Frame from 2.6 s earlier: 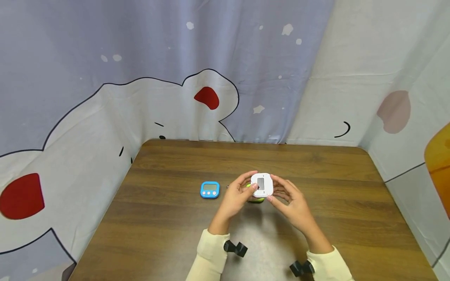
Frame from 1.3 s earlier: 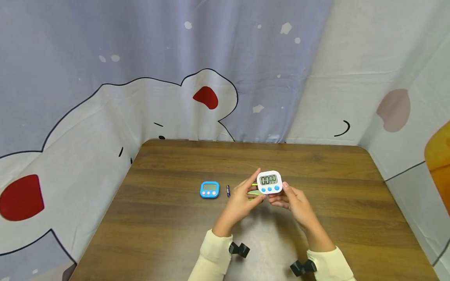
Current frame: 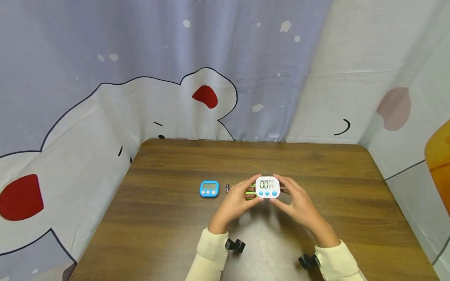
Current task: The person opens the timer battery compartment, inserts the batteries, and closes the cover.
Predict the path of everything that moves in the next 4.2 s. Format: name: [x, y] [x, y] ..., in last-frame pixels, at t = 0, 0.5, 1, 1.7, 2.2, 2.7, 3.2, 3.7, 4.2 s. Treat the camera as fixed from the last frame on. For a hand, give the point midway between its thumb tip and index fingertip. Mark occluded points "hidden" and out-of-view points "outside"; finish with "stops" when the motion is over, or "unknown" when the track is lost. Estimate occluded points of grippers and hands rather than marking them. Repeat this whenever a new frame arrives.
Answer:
white digital timer: [267, 187] [271, 188] [276, 188] [290, 189] [293, 190] [294, 190] stops
green digital timer: [252, 191] [252, 191] [252, 191] [252, 191] [252, 191] [257, 193] [257, 190] [262, 184] [263, 186]
right hand: [268, 187] [271, 189] [276, 188] [289, 187] [292, 190] [294, 189] [294, 187] [283, 184] [271, 186]

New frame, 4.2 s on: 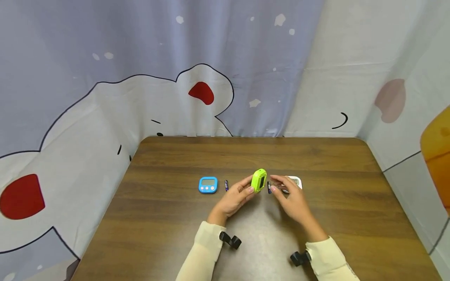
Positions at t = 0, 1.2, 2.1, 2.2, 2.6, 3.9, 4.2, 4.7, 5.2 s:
green battery cover: hidden hidden [263, 178] [264, 176] [269, 179] stops
left hand: [254, 181] [251, 179] [247, 170] [247, 171] [251, 174] [256, 176] stops
right hand: [268, 181] [256, 178] [258, 178] [261, 176] [269, 176] [270, 177] [272, 179] [270, 180] [268, 179]

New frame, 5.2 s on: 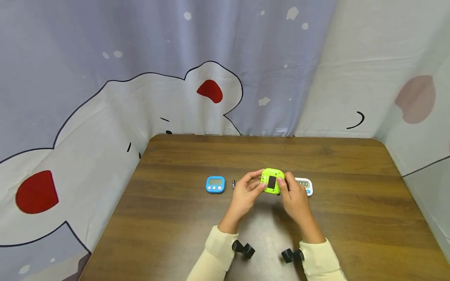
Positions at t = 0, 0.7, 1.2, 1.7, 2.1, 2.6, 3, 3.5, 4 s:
green digital timer: [272, 181] [274, 181] [271, 182] [268, 179] [261, 174] stops
green battery cover: [281, 182] [282, 182] [280, 182] [280, 186] [274, 189] [266, 210] [262, 213] stops
left hand: [263, 177] [264, 177] [262, 177] [258, 174] [251, 170] stops
right hand: [276, 180] [274, 174] [272, 174] [278, 172] [272, 183] [262, 204] [259, 207] [258, 206] [263, 195]

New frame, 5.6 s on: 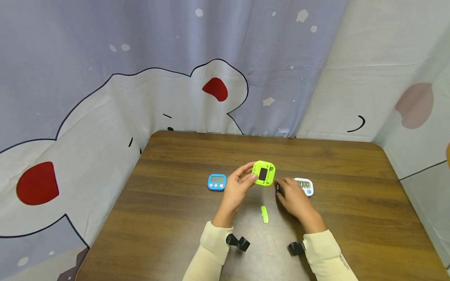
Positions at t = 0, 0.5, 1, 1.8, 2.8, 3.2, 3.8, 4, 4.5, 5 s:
small dark battery: [278, 187] [277, 179] [279, 173] [271, 178] stops
right hand: [273, 185] [273, 178] [276, 175] [268, 180] [269, 180] [271, 179] stops

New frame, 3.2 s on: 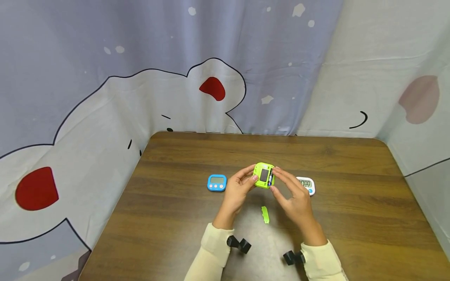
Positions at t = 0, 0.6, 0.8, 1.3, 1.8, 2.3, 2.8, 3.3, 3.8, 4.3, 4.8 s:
right hand: [270, 179] [271, 177] [271, 178] [272, 178] [271, 177] [271, 177] [270, 185] [261, 209] stops

